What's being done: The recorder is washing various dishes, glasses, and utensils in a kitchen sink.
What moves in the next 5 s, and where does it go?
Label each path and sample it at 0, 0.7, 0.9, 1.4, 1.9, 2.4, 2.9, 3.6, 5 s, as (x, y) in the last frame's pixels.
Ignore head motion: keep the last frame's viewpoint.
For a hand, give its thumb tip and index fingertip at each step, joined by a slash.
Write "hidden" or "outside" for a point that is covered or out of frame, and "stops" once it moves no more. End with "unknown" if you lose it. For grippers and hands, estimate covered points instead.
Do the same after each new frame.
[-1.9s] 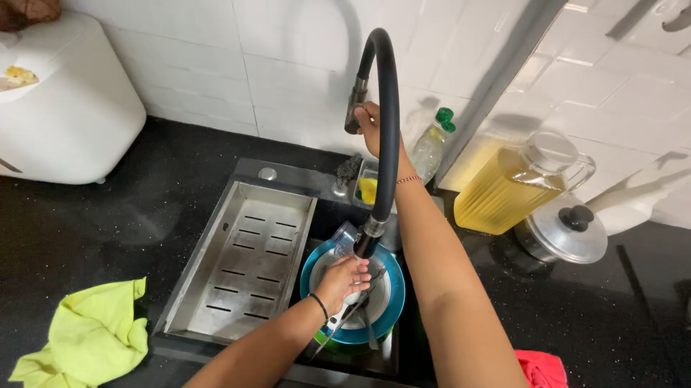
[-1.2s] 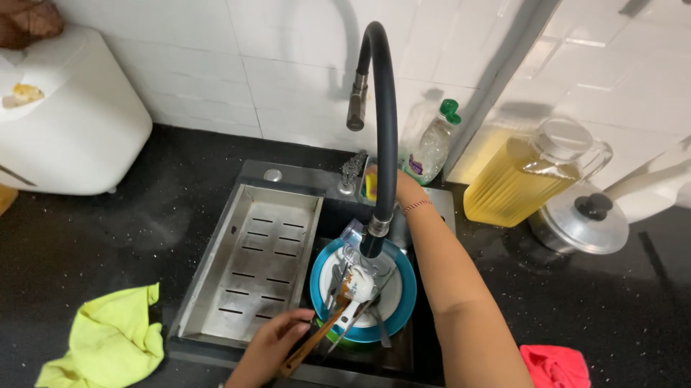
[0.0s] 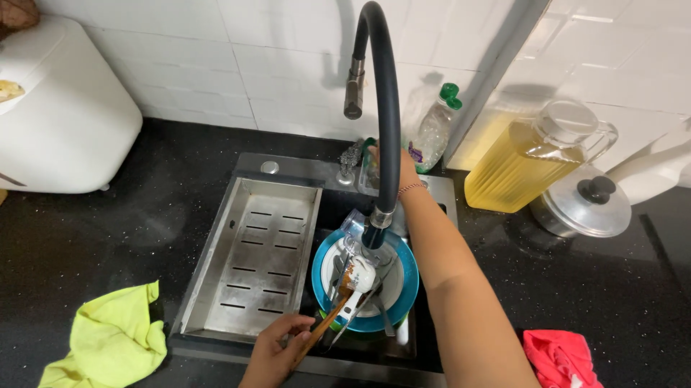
yellow sponge: (374, 161) (378, 157) (371, 167) (389, 170) (410, 175) (422, 285) (412, 293) (406, 287) (280, 302)
clear plastic mug with handle: (357, 230) (357, 230) (357, 230) (357, 230) (357, 230) (367, 238) (366, 245) (355, 225) (306, 307)
left hand: (308, 335)/(311, 321) (308, 336)/(312, 323) (310, 336)/(313, 323) (310, 336)/(311, 323) (313, 342)/(317, 331) (357, 240)/(349, 247) (353, 237)/(352, 242) (344, 228)/(343, 229) (277, 297)/(286, 295)
right hand: (371, 149)/(377, 150) (370, 165)/(378, 149) (374, 167)/(369, 159) (381, 161)/(382, 154) (394, 176)/(391, 163) (433, 259)/(412, 262) (416, 274)/(408, 280) (411, 275)/(402, 283) (294, 355)/(286, 310)

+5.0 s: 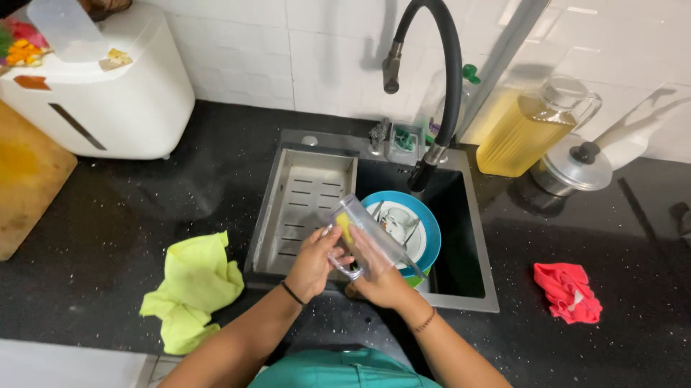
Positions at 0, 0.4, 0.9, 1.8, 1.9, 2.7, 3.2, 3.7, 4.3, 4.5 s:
yellow sponge: (345, 226) (351, 224) (375, 232) (349, 218) (343, 214) (350, 245) (358, 252) (337, 249) stops
clear plastic mug with handle: (362, 235) (363, 231) (375, 223) (363, 229) (358, 227) (352, 231) (351, 242) (338, 241) stops
left hand: (336, 230)/(341, 231) (339, 228)/(345, 232) (240, 286)/(225, 259) (342, 222)/(341, 204) (340, 225)/(338, 210) (333, 226)/(327, 217) (336, 233)/(329, 227) (320, 230)/(315, 223) (328, 226)/(321, 222) (325, 224)/(321, 219)
right hand: (355, 272)/(352, 232) (362, 262)/(352, 234) (373, 253)/(377, 236) (358, 269)/(348, 221) (358, 265)/(337, 222) (364, 273)/(348, 234) (353, 261)/(352, 241) (353, 278)/(332, 247) (352, 278)/(326, 240) (350, 288)/(327, 244)

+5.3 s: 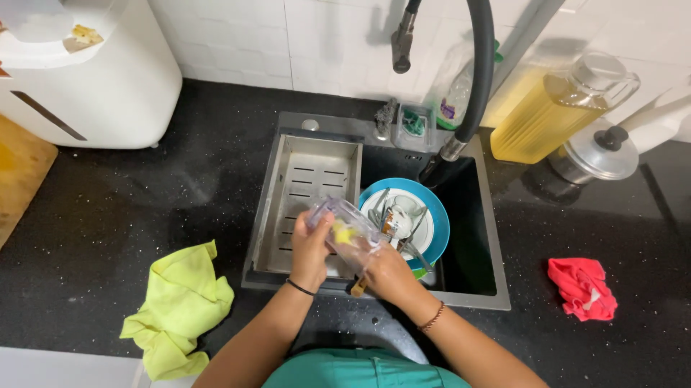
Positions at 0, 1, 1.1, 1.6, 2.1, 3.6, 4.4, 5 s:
yellow sponge: (343, 233) (348, 256) (335, 234) (342, 252) (335, 259) (365, 252) (351, 250) (420, 230)
clear plastic mug with handle: (348, 232) (353, 239) (353, 240) (359, 242) (346, 253) (354, 237) (358, 242) (365, 255)
left hand: (328, 216)/(322, 211) (326, 223)/(323, 200) (328, 219)/(327, 202) (328, 216)/(330, 202) (319, 231)/(326, 213) (316, 219)/(328, 210) (314, 215)/(332, 219) (349, 240)/(358, 237)
right hand: (362, 265)/(346, 249) (351, 278)/(343, 249) (357, 280)/(330, 249) (354, 279)/(343, 235) (339, 304)/(329, 248) (357, 271)/(364, 254) (360, 274)/(347, 237) (401, 238)/(412, 229)

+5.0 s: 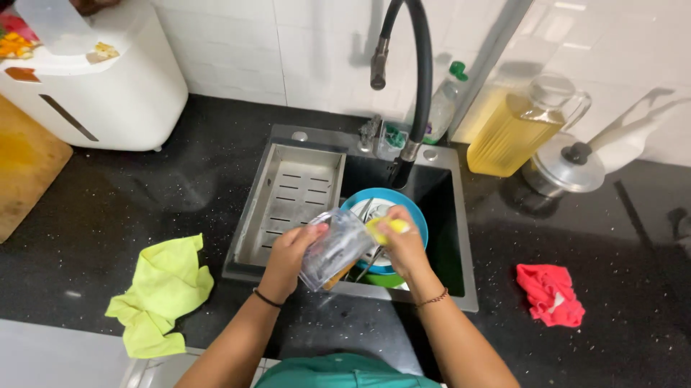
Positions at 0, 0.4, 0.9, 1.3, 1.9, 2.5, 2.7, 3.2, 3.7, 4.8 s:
yellow sponge: (387, 227) (389, 290) (445, 242) (416, 269) (434, 218) (407, 257) (444, 225) (438, 223) (423, 222) (442, 219)
clear plastic mug with handle: (335, 249) (386, 248) (412, 248) (404, 246) (401, 246) (400, 240) (404, 245) (401, 242) (402, 241) (416, 248)
left hand: (319, 233)/(330, 232) (357, 241)/(371, 237) (387, 231)/(398, 230) (374, 233)/(390, 233) (372, 233)/(396, 234) (368, 231)/(389, 232) (377, 235)/(401, 237) (376, 234)/(400, 233) (373, 236)/(398, 236) (422, 244)/(400, 216)
right hand: (369, 234)/(380, 227) (377, 295)/(384, 277) (434, 239)/(438, 222) (412, 260)/(409, 241) (424, 245)/(418, 232) (414, 267)/(403, 258) (439, 233)/(436, 213) (436, 234)/(430, 216) (428, 240)/(416, 226) (431, 216)/(430, 207)

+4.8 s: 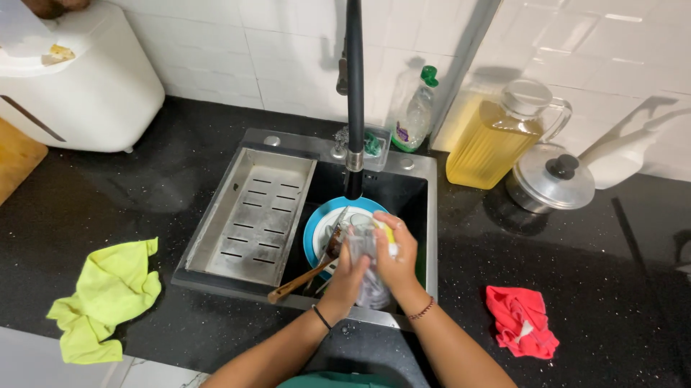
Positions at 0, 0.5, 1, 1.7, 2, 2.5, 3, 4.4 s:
yellow sponge: (387, 236) (386, 230) (389, 237) (349, 257) (343, 268) (351, 266) (368, 245) (352, 281)
clear plastic mug with handle: (366, 264) (360, 264) (358, 268) (322, 241) (313, 236) (308, 235) (334, 249) (351, 275)
left hand: (369, 260)/(356, 229) (356, 250)/(351, 226) (355, 256)/(374, 242) (329, 242)/(337, 231) (307, 230)/(335, 224) (303, 234)/(327, 228) (341, 256)/(324, 233) (342, 295)/(365, 251)
right hand: (376, 232)/(376, 222) (378, 242)/(376, 220) (387, 240)/(383, 226) (359, 266)/(350, 245) (354, 277)/(341, 274) (362, 274)/(348, 271) (376, 244)/(368, 228) (368, 291)/(359, 269)

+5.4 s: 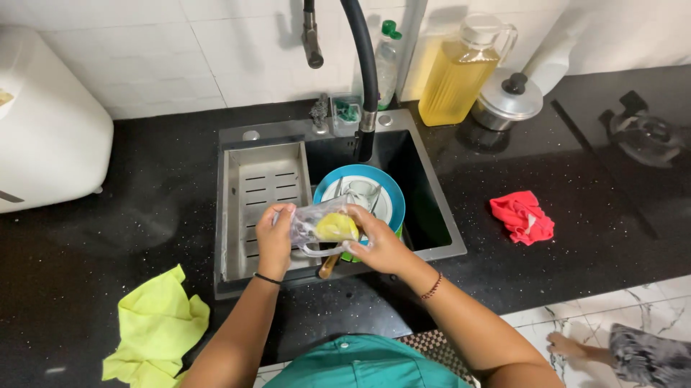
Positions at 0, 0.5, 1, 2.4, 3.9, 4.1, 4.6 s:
yellow sponge: (336, 227) (305, 225) (291, 224) (348, 211) (394, 200) (381, 203) (361, 199)
clear plastic mug with handle: (322, 225) (314, 228) (317, 229) (319, 203) (268, 155) (270, 154) (265, 145)
left hand: (291, 207)/(294, 210) (282, 202)/(284, 202) (285, 204)/(288, 206) (288, 202)/(292, 191) (278, 149)/(268, 137) (280, 152)/(270, 137) (285, 149)/(265, 116)
right hand: (344, 245)/(337, 212) (337, 259)/(310, 230) (326, 269)/(302, 231) (336, 220)/(332, 206) (385, 191)/(389, 191) (375, 199)/(369, 188) (353, 193)/(355, 190)

